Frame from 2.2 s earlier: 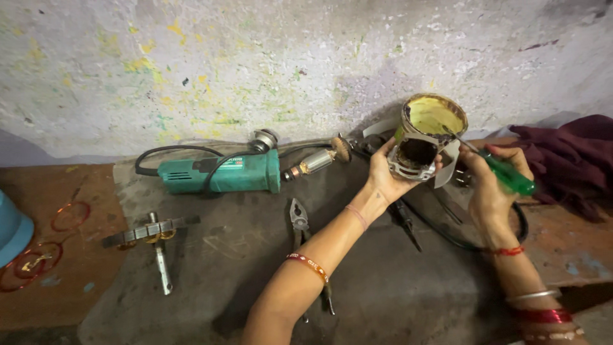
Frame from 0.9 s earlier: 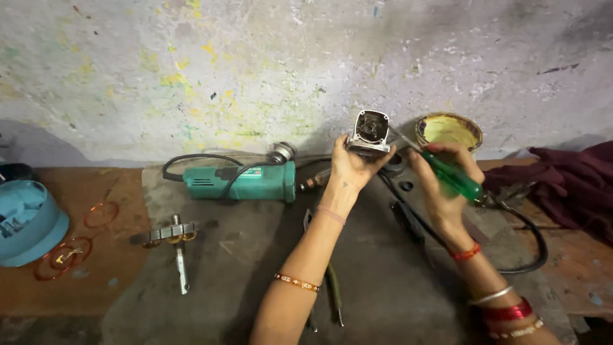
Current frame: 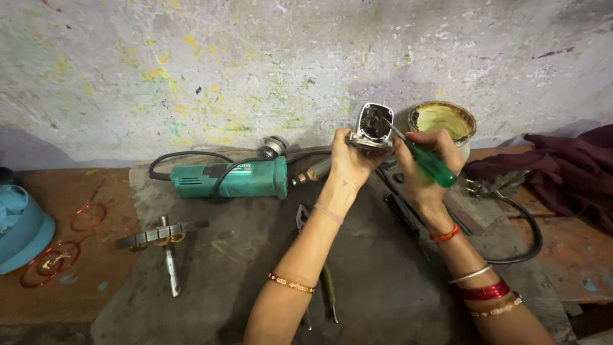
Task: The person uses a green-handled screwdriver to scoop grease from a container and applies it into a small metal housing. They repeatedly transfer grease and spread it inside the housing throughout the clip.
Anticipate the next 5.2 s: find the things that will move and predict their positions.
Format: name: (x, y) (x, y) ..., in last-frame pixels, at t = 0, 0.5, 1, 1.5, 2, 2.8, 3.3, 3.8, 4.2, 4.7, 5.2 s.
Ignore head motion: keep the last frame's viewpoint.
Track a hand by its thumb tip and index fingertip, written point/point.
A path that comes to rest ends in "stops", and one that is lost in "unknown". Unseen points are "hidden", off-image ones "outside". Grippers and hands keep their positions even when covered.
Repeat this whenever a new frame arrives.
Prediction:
green-handled screwdriver: (418, 152) (431, 148) (441, 149) (444, 150) (439, 151) (436, 150) (440, 146) stops
left hand: (349, 129)/(374, 122) (349, 122)/(373, 123) (349, 120)/(371, 125) (346, 116)/(367, 125) (344, 119)/(366, 122) (345, 119)/(365, 127) (344, 117)/(362, 129) (335, 121)/(358, 120) (340, 122)/(364, 120) stops
right hand: (399, 138)/(414, 140) (412, 141)/(424, 136) (419, 140)/(432, 137) (419, 141)/(432, 139) (419, 142)/(430, 140) (416, 143)/(428, 139) (430, 142)/(441, 134) (427, 142)/(439, 134) (423, 142)/(437, 135) (418, 144)/(433, 136) (426, 140)/(439, 134)

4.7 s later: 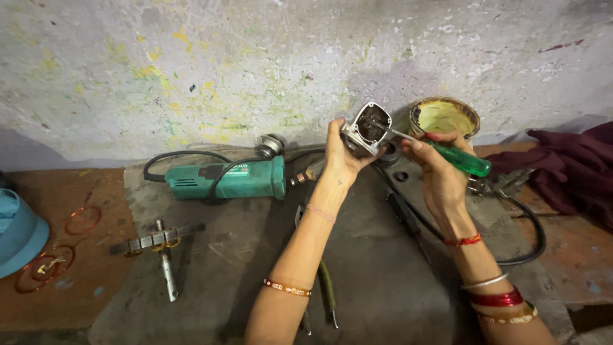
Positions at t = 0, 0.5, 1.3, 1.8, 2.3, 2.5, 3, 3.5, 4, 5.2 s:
green-handled screwdriver: (434, 147) (438, 145) (435, 148) (442, 147) (442, 146) (440, 146) (524, 142) (487, 171) (502, 176) (532, 166)
small metal gear housing: (368, 127) (369, 130) (368, 134) (374, 132) (376, 130) (377, 130) (391, 131) (422, 147) stops
left hand: (340, 120)/(364, 119) (343, 120)/(366, 121) (342, 116)/(364, 126) (352, 117)/(364, 120) (355, 121)/(367, 122) (354, 121)/(369, 121) (367, 130)/(402, 124) (398, 137)/(437, 134) stops
right hand: (420, 144)/(435, 136) (428, 141)/(441, 134) (422, 144)/(436, 136) (425, 143)/(440, 135) (428, 140)/(442, 134) (430, 143)/(442, 136) (506, 138)/(518, 131) (476, 170)/(480, 157) (490, 176)/(491, 161) (516, 157)/(531, 157)

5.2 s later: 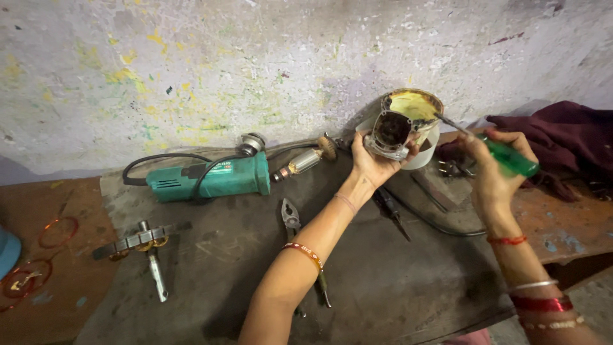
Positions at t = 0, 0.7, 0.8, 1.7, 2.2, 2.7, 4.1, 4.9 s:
green-handled screwdriver: (486, 143) (454, 151) (461, 155) (488, 153) (458, 148) (358, 145) (378, 139) (380, 139)
small metal gear housing: (391, 134) (390, 136) (389, 136) (393, 136) (357, 126) (304, 130) (311, 140) (311, 139)
left hand: (368, 126)/(405, 121) (367, 128)/(404, 123) (368, 129)/(403, 122) (369, 127)/(404, 123) (328, 122)/(353, 115) (274, 124)/(298, 121) (282, 130)/(302, 129) (284, 129)/(303, 128)
right hand: (472, 135)/(485, 135) (444, 145)/(460, 148) (452, 147)/(466, 150) (487, 144)/(491, 144) (442, 143)/(459, 132) (343, 138)/(350, 131) (364, 137)/(371, 128) (361, 138)/(370, 131)

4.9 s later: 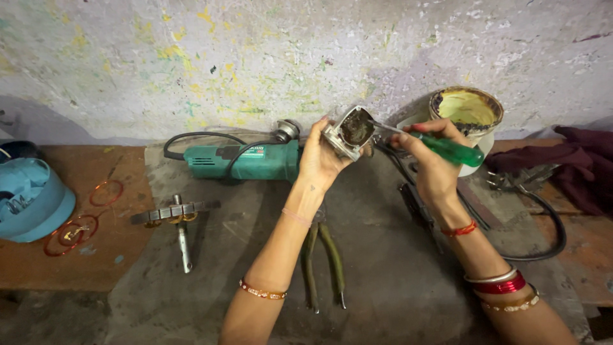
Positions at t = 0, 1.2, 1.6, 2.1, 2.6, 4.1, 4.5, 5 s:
green-handled screwdriver: (427, 141) (427, 139) (424, 142) (412, 142) (424, 139) (419, 140) (424, 138) (427, 139)
small metal gear housing: (351, 132) (352, 131) (354, 138) (356, 134) (351, 130) (354, 133) (356, 136) (350, 146)
left hand: (323, 119)/(343, 120) (319, 115)/(347, 118) (328, 118)/(340, 121) (325, 122)/(353, 123) (320, 122)/(348, 119) (325, 124)/(354, 124) (324, 119)/(353, 125) (331, 111)/(336, 132)

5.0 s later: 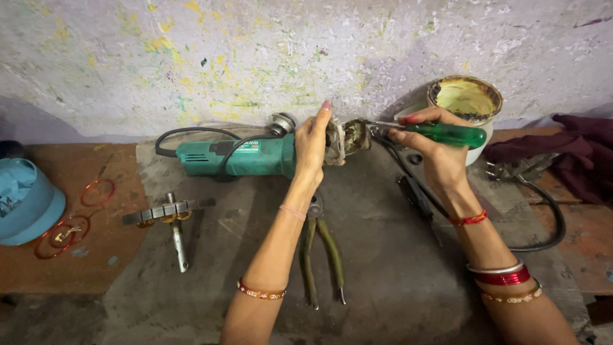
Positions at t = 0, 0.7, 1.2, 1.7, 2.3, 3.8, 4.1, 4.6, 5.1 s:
green-handled screwdriver: (426, 129) (444, 117) (543, 145) (492, 152) (547, 151) (416, 127) (408, 138) (420, 136) (416, 138)
small metal gear housing: (347, 139) (346, 140) (378, 141) (427, 119) (426, 120) (337, 126) (342, 131) (344, 133) (347, 133)
left hand: (326, 102)/(332, 124) (321, 110)/(338, 130) (359, 120)/(395, 121) (408, 108)/(452, 110) (404, 108)/(447, 109) (299, 100)/(331, 109) (312, 106)/(334, 117) (312, 109)/(334, 120) (316, 110)/(337, 122)
right hand: (402, 134)/(411, 123) (434, 125)/(443, 108) (524, 135)/(536, 126) (480, 147)/(489, 138) (539, 140)/(546, 141) (393, 127)/(402, 114) (388, 134)/(396, 125) (403, 131)/(409, 124) (395, 132)/(402, 129)

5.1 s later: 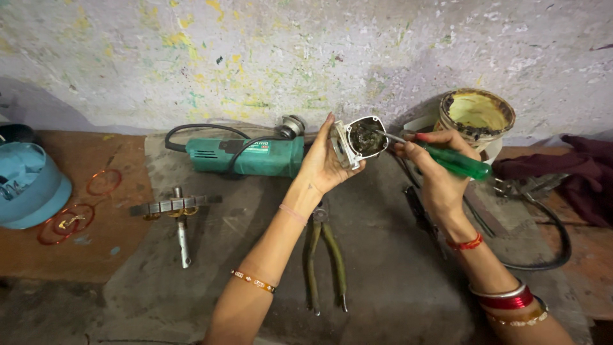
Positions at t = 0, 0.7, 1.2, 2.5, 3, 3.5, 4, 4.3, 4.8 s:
right hand: (411, 144)/(418, 141) (410, 145)/(416, 141) (419, 138)/(421, 137) (409, 144)/(413, 142) (408, 146)/(413, 142) (408, 147)/(413, 143) (422, 142)/(425, 137) (414, 145)/(418, 141) (424, 140)/(425, 135)

